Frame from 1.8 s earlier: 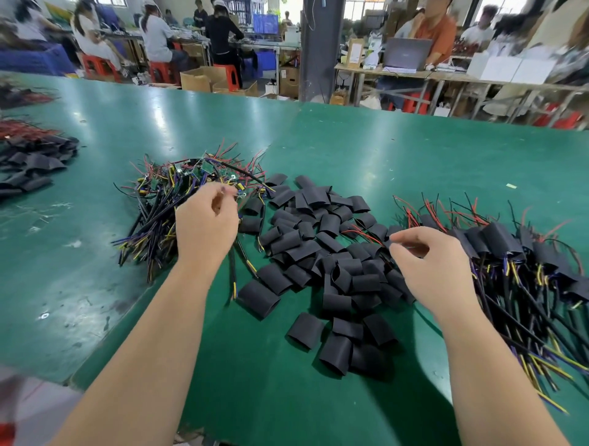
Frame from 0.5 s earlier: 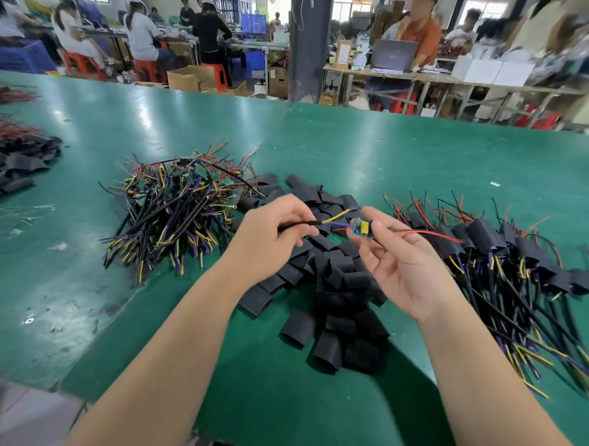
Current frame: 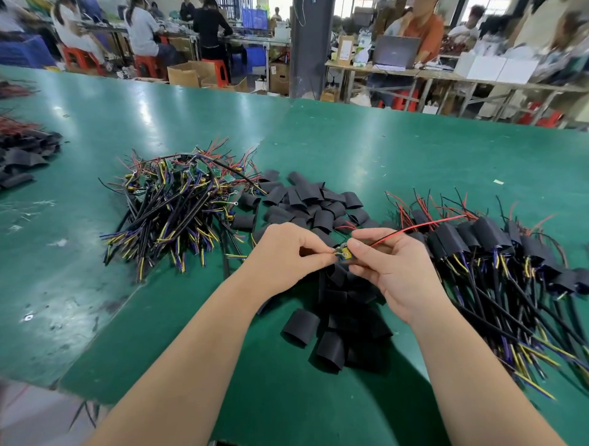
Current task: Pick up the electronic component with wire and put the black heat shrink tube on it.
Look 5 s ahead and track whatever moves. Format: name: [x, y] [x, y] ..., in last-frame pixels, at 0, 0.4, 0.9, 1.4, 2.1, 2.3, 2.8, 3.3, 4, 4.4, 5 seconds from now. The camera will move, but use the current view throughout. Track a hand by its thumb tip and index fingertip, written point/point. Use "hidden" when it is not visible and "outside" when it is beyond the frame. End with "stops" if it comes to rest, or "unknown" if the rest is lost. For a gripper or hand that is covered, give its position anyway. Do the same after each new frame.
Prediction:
small circuit board with wires: [344, 251] [314, 229] [293, 215] [291, 216] [293, 213] [292, 212] [305, 228] [318, 243] [329, 246] [333, 242] [341, 244]
black heat shrink tube: hidden hidden hidden [350, 241] [399, 231] [417, 224] [424, 223] [426, 234] [410, 227] [368, 239] [349, 243]
left hand: [337, 256]/[339, 252] [297, 234]/[295, 238] [271, 221]/[277, 221] [268, 219]/[275, 223] [270, 221]/[277, 221] [270, 220]/[276, 220] [283, 233]/[289, 234] [283, 245]/[302, 242] [305, 246]/[309, 249] [309, 246]/[316, 249] [314, 249]/[315, 256]
right hand: [348, 244]/[352, 235] [342, 252]/[337, 217] [306, 220]/[325, 214] [337, 213]/[339, 219] [396, 228]/[403, 217] [436, 220]/[411, 222] [452, 218]/[403, 215] [445, 215]/[413, 221] [407, 221]/[408, 229] [351, 242]/[364, 233] [334, 250]/[342, 234]

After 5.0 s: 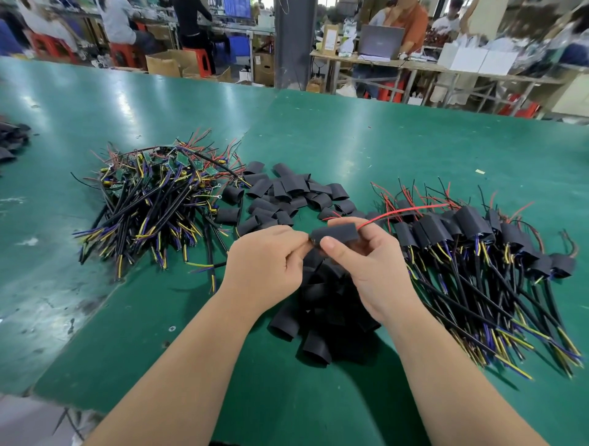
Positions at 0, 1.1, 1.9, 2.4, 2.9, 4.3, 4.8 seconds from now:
small circuit board with wires: [327, 235] [451, 183] hidden hidden hidden hidden hidden
black heat shrink tube: [335, 235] [453, 178] hidden hidden hidden hidden hidden
small circuit board with wires: hidden hidden hidden hidden hidden [325, 232] [288, 214]
left hand: [300, 241]/[301, 248] [242, 190]/[265, 209] [231, 222]/[218, 228] [196, 220]/[201, 228] [221, 230]/[209, 249] [304, 235]/[312, 233] [263, 224]/[269, 230]
right hand: [320, 242]/[328, 225] [452, 185]/[446, 186] [402, 241]/[398, 231] [403, 229]/[391, 222] [396, 229]/[385, 223] [329, 237]/[337, 231] [325, 229]/[309, 212]

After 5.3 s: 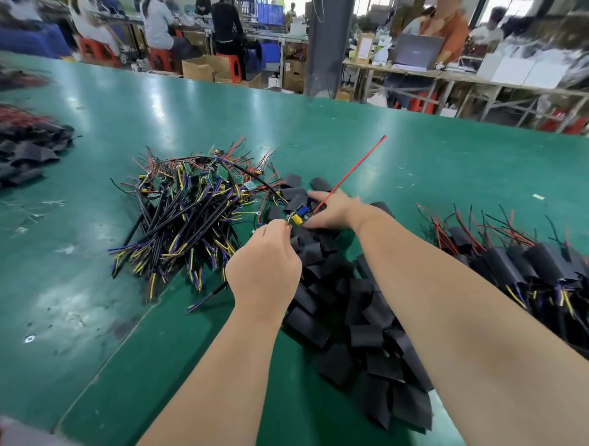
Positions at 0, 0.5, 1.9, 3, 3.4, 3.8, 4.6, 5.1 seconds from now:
small circuit board with wires: [298, 216] [297, 212] [333, 237] [338, 246] [371, 259] [379, 261] [386, 262] [387, 263]
black heat shrink tube: hidden hidden [394, 288] [516, 238] [439, 249] [432, 258] [407, 263] [399, 264]
handful of black heat shrink tubes: [322, 193] [348, 195] hidden hidden hidden hidden hidden hidden
left hand: [279, 229]/[283, 237] [274, 224]/[278, 241] [309, 242]/[313, 249] [311, 248]/[317, 251] [345, 259]/[350, 261] [351, 263]/[356, 279] [359, 260]/[356, 277] [334, 274]/[355, 265]
right hand: [291, 223]/[304, 195] [334, 215]/[336, 186] [393, 300]/[384, 255] [522, 244]/[533, 227] [445, 262]/[470, 213] [432, 269]/[436, 248] [409, 268]/[404, 252] [392, 259]/[392, 258]

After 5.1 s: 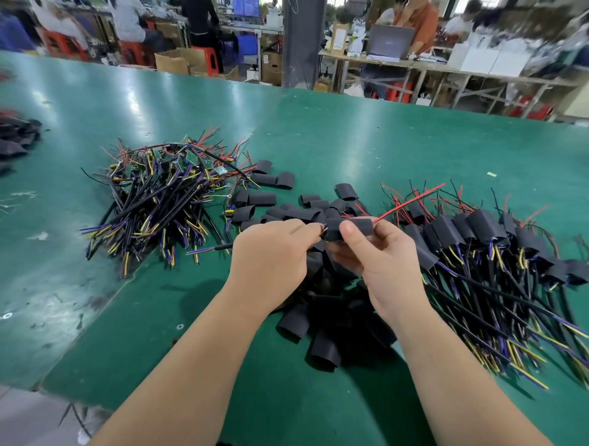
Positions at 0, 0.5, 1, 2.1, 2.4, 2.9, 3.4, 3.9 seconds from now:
small circuit board with wires: [341, 229] [331, 227] [399, 193] hidden hidden hidden hidden hidden
black heat shrink tube: [349, 228] [336, 226] [402, 192] hidden hidden hidden hidden hidden
small circuit board with wires: [229, 212] [229, 212] [229, 212] [229, 212] [236, 204] [319, 212] [324, 231] [289, 214]
left hand: [296, 243]/[314, 233] [293, 236]/[306, 230] [273, 194]/[272, 181] [236, 232]/[218, 230] [211, 219]/[203, 220] [270, 213]/[276, 212] [326, 240]/[320, 214] [287, 218]/[285, 205]
right hand: [342, 223]/[345, 225] [335, 230]/[335, 196] [395, 197]/[398, 203] [383, 238]/[378, 228] [388, 231]/[378, 223] [338, 234]/[341, 199] [348, 216]/[346, 228] [321, 270]/[342, 256]

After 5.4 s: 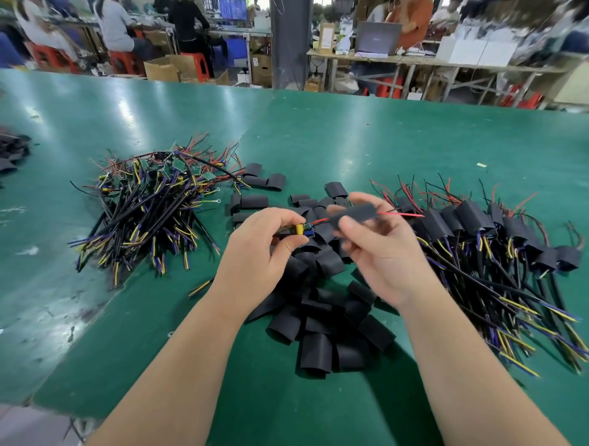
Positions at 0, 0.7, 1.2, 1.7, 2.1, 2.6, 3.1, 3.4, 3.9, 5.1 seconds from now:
small circuit board with wires: [305, 229] [314, 226] [318, 222] [320, 231] [323, 235] [347, 208] [436, 209] hidden hidden hidden
black heat shrink tube: [352, 215] [336, 224] [340, 219] [334, 228] [330, 235] [352, 207] [436, 207] hidden hidden hidden
left hand: [302, 233]/[302, 220] [302, 230]/[308, 218] [300, 229]/[309, 217] [302, 236]/[310, 225] [298, 237]/[307, 231] [286, 214]/[288, 218] [214, 240]/[211, 228] [197, 228]/[185, 202] [180, 237]/[186, 226] [300, 237]/[303, 224]
right hand: [344, 224]/[348, 198] [328, 230]/[325, 216] [341, 213]/[336, 217] [337, 214]/[323, 223] [321, 222]/[316, 228] [339, 209]/[354, 207] [434, 223]/[441, 196] [409, 221]/[408, 203] [389, 220]/[381, 210] [321, 218]/[323, 229]

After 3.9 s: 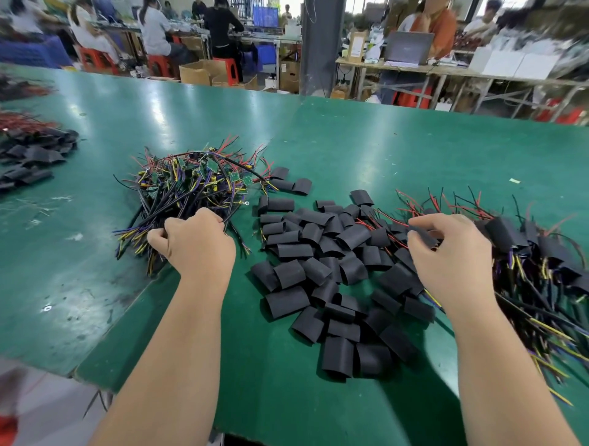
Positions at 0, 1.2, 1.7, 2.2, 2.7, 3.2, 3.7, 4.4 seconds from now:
small circuit board with wires: hidden [346, 235] [309, 213] [307, 214] [304, 213] [297, 207] [327, 240] [323, 237]
black heat shrink tube: hidden hidden hidden hidden [361, 249] [438, 209] [426, 211] [400, 219]
left hand: [210, 234]/[216, 224] [327, 242]/[330, 230] [286, 216]/[290, 214] [281, 215]/[286, 219] [277, 212]/[284, 217] [273, 209]/[280, 213] [305, 230]/[310, 234] [305, 231]/[306, 239]
right hand: [418, 232]/[409, 221] [350, 225]/[350, 236] [318, 256]/[337, 232] [378, 246]/[389, 253] [349, 256]/[350, 239] [439, 215]/[446, 200] [422, 213]/[434, 197] [392, 224]/[396, 187]

